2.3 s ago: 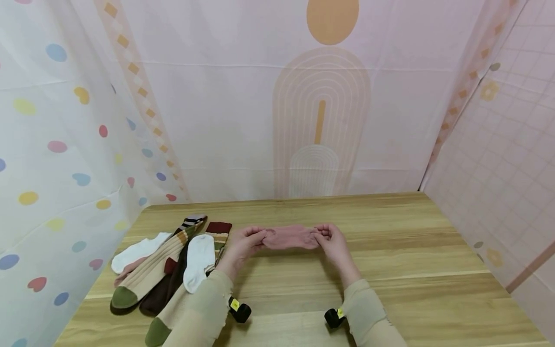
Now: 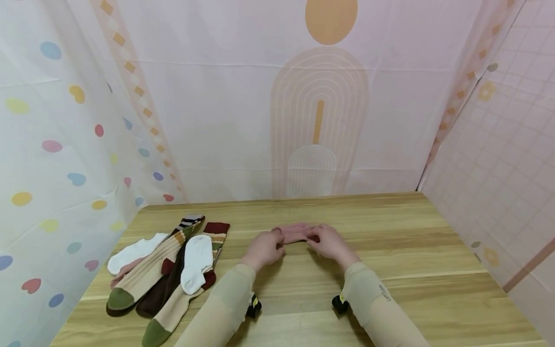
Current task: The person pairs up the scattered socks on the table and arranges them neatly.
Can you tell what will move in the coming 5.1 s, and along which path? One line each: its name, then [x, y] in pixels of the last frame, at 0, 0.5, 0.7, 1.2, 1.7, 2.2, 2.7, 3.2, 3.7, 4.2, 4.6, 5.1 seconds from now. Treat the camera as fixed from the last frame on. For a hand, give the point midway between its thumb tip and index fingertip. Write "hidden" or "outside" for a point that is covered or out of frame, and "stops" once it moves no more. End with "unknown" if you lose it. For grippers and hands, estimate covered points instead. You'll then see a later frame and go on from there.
left hand: [269, 247] [269, 245] [269, 243] [267, 235] [260, 239] [251, 241] [240, 241] [225, 240] [205, 239] [185, 242] [166, 246] [152, 249]
right hand: [293, 237] [293, 235] [292, 233] [292, 231] [291, 237] [286, 240] [280, 244] [272, 247] [264, 248] [257, 252] [254, 255] [248, 257]

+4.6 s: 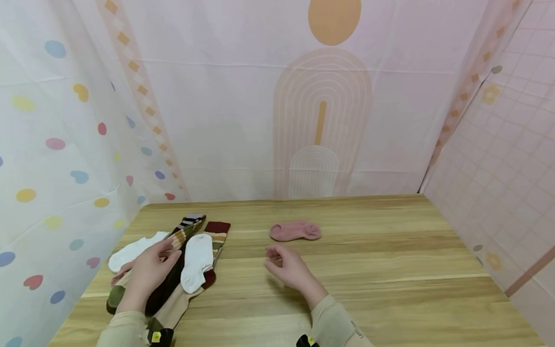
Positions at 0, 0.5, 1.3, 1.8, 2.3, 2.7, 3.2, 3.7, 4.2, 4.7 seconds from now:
pink ankle sock: [126, 268] [126, 268] [126, 268] [126, 268] [139, 261] [139, 259] [140, 258] [149, 244] [178, 228] hidden
left hand: [167, 245] [153, 247] [128, 250] [115, 255] [111, 261] [113, 262] [118, 262] [116, 246] [141, 230] unknown
right hand: [254, 255] [249, 257] [240, 261] [236, 263] [233, 266] [229, 267] [224, 266] [220, 261] [226, 256] unknown

